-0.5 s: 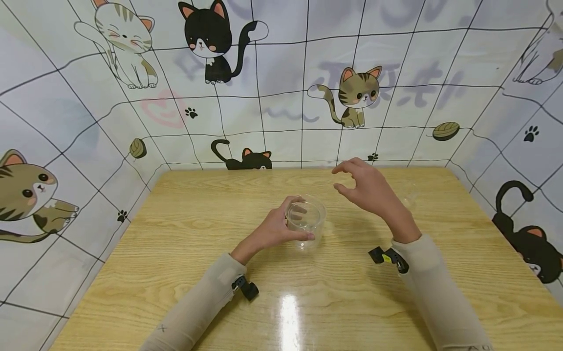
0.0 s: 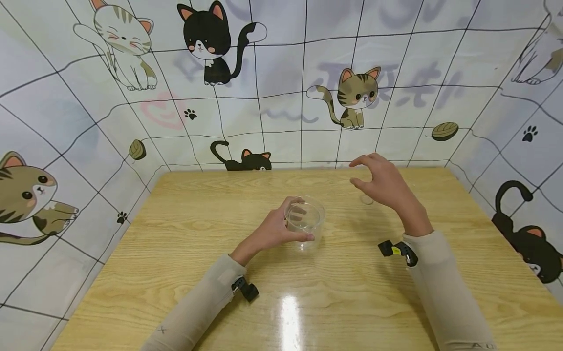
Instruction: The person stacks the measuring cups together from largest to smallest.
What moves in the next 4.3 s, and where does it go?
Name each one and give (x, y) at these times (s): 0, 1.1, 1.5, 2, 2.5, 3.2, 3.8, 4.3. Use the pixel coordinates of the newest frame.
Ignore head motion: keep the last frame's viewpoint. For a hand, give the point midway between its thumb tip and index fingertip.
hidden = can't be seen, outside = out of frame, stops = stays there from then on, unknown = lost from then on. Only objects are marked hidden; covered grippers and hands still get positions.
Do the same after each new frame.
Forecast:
right hand: (355, 173) (364, 182) stops

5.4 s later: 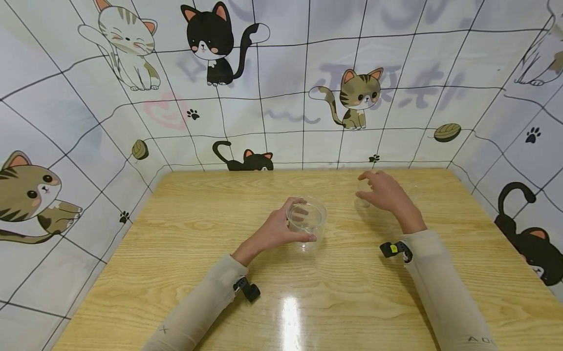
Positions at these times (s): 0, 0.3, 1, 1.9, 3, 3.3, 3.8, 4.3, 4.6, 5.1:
small clear plastic measuring cup: (365, 192) (365, 191) (364, 191) (361, 193) (358, 193) (356, 194) (355, 193) (352, 194) stops
right hand: (362, 186) (362, 185) (360, 185) (357, 186) (352, 188) (352, 189) (350, 189) (348, 189) stops

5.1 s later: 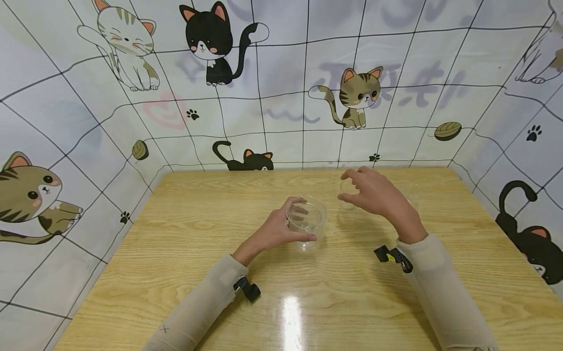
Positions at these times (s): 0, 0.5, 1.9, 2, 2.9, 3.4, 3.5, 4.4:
small clear plastic measuring cup: (349, 193) (348, 192) (343, 190) (343, 190) (340, 190) (336, 190) (335, 190) (326, 194)
right hand: (344, 189) (342, 188) (338, 186) (338, 186) (333, 185) (330, 186) (329, 186) (319, 191)

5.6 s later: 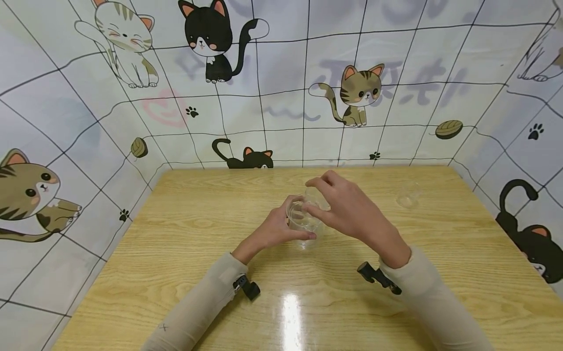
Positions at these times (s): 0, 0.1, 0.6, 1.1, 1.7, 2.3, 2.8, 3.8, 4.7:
small clear plastic measuring cup: (316, 201) (315, 202) (314, 205) (314, 207) (313, 208) (312, 211) (310, 213) stops
right hand: (309, 199) (308, 200) (307, 202) (309, 205) (306, 207) (303, 210) stops

